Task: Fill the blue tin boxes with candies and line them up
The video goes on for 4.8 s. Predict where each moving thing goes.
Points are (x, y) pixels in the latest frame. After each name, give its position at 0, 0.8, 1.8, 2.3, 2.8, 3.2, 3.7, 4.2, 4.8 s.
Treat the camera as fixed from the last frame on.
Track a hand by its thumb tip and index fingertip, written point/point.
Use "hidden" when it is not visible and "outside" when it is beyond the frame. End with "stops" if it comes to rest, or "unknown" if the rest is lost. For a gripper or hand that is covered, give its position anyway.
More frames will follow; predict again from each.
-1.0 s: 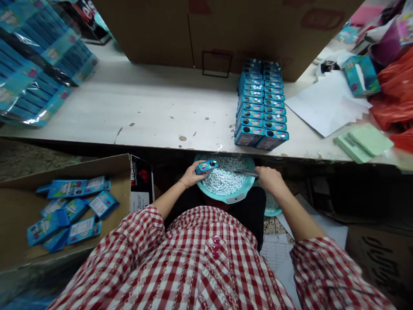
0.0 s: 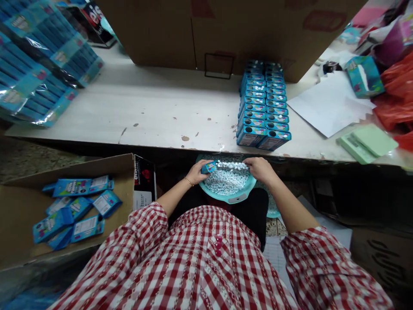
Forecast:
narrow metal scoop: (234, 164) hidden (229, 167) (231, 173) (236, 170) (229, 168) (235, 172) (239, 174) (240, 180)
blue tin candy box: (209, 167) (215, 166) (211, 169) (214, 166) (207, 166) (212, 170) (210, 170) (207, 170) (206, 130)
left hand: (210, 174)/(214, 162) (216, 175)/(215, 165) (213, 176)/(216, 164) (216, 174)/(214, 164) (208, 175)/(209, 162) (212, 176)/(217, 165) (210, 178)/(215, 166) (204, 177)/(209, 165) (213, 138)/(196, 123)

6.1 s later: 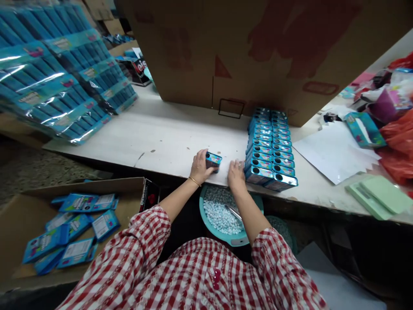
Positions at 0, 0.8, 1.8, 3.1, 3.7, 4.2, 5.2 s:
narrow metal scoop: (234, 213) (230, 210) (240, 215) hidden (242, 201) (231, 203) (239, 203)
blue tin candy box: (214, 160) (222, 152) (230, 141) stops
blue tin candy box: (105, 225) (105, 225) (102, 222) (218, 210) (217, 199) (223, 202) (213, 197)
left hand: (216, 167)/(209, 149) (219, 155)/(218, 146) (122, 223)/(107, 213) (220, 201)/(215, 198) (217, 206)/(216, 195) (223, 208)/(225, 197) (213, 203)/(210, 193)
right hand: (234, 170)/(231, 163) (235, 206)/(231, 200) (243, 223)/(247, 222) unknown

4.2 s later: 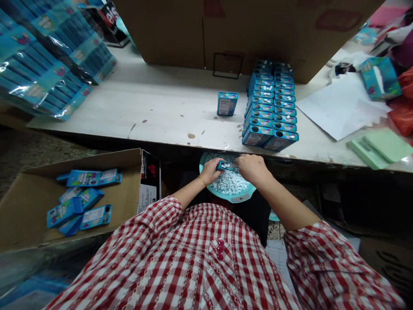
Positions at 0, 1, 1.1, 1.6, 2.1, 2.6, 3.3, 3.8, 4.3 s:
narrow metal scoop: (230, 164) (238, 167) (240, 165) (230, 163) (234, 166) (237, 168) (230, 163) (235, 175) (235, 165)
blue tin candy box: (223, 165) (212, 162) (216, 162) (222, 165) (216, 166) (212, 162) (219, 163) stops
left hand: (223, 171)/(224, 162) (213, 167)/(210, 159) (216, 168)/(214, 159) (222, 170)/(223, 161) (217, 164)/(212, 161) (213, 167)/(210, 159) (220, 170)/(220, 161) (215, 169)/(213, 160) (217, 168)/(215, 159)
right hand: (243, 163)/(240, 166) (251, 173)/(243, 169) (252, 170)/(243, 166) (242, 162)/(239, 164) unknown

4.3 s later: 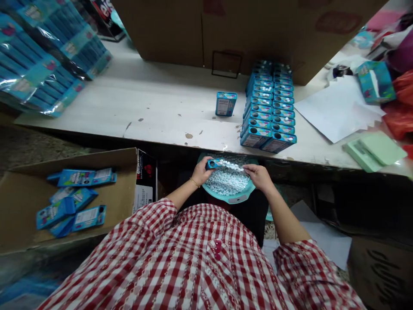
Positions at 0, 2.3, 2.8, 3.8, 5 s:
narrow metal scoop: (232, 166) (236, 184) (232, 177) hidden (234, 177)
blue tin candy box: (214, 164) (225, 111) stops
blue tin candy box: (76, 177) (71, 178) (63, 187) (197, 172) (212, 166)
left hand: (214, 169)/(213, 160) (88, 178)/(77, 177) (111, 179)/(118, 167) (196, 178)/(195, 170) (214, 167)/(212, 163)
right hand: (244, 170)/(239, 168) (242, 190)/(243, 190) (239, 182)/(239, 180) unknown

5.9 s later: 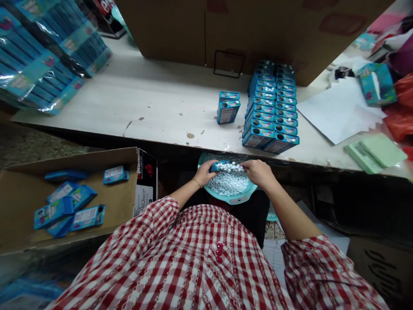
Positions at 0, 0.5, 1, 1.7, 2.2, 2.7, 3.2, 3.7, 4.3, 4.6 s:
narrow metal scoop: (231, 165) (247, 173) (231, 173) (230, 167) (237, 176) (231, 170) (230, 168) (249, 165) (249, 179) (241, 185)
blue tin candy box: (218, 166) (212, 163) (213, 164) (219, 167) (213, 166) (209, 163) (218, 167) (214, 159) (227, 122) (229, 112)
left hand: (218, 172)/(219, 162) (213, 167)/(211, 161) (213, 166)/(212, 161) (218, 173)/(220, 163) (215, 166)/(212, 162) (209, 168)/(207, 160) (218, 173)/(219, 163) (215, 166)/(213, 155) (225, 129)/(220, 117) (229, 122)/(219, 107)
right hand: (246, 169)/(240, 168) (259, 176)/(252, 174) (238, 175)/(234, 174) (242, 168)/(238, 170) (246, 179)/(240, 176) (240, 174)/(237, 174) (246, 169)/(239, 169) (264, 171)/(257, 167) (259, 185)/(253, 183) (252, 192)/(249, 189)

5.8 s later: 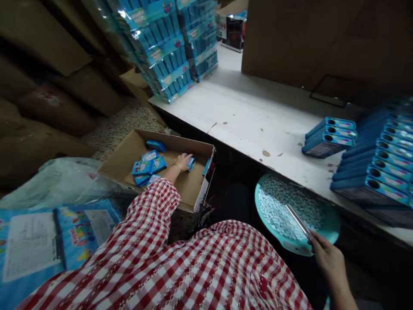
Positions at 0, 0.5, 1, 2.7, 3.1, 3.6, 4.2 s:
narrow metal scoop: (299, 222) (313, 232) (289, 209) (289, 211) (303, 208) (307, 207) (289, 209)
blue tin candy box: (189, 163) (181, 174) (192, 161) (280, 198) (278, 188) (289, 200) (282, 198)
left hand: (189, 170)/(191, 158) (175, 179)/(184, 168) (194, 164)/(187, 157) (279, 197)/(272, 186) (275, 195)/(273, 182) (282, 205)/(289, 196) (283, 200)/(276, 188)
right hand: (309, 235)/(306, 230) (330, 247)/(322, 240) (289, 212)/(285, 208) (292, 213)/(284, 208) (319, 222)/(308, 213) (331, 217)/(318, 213) (293, 215)/(287, 210)

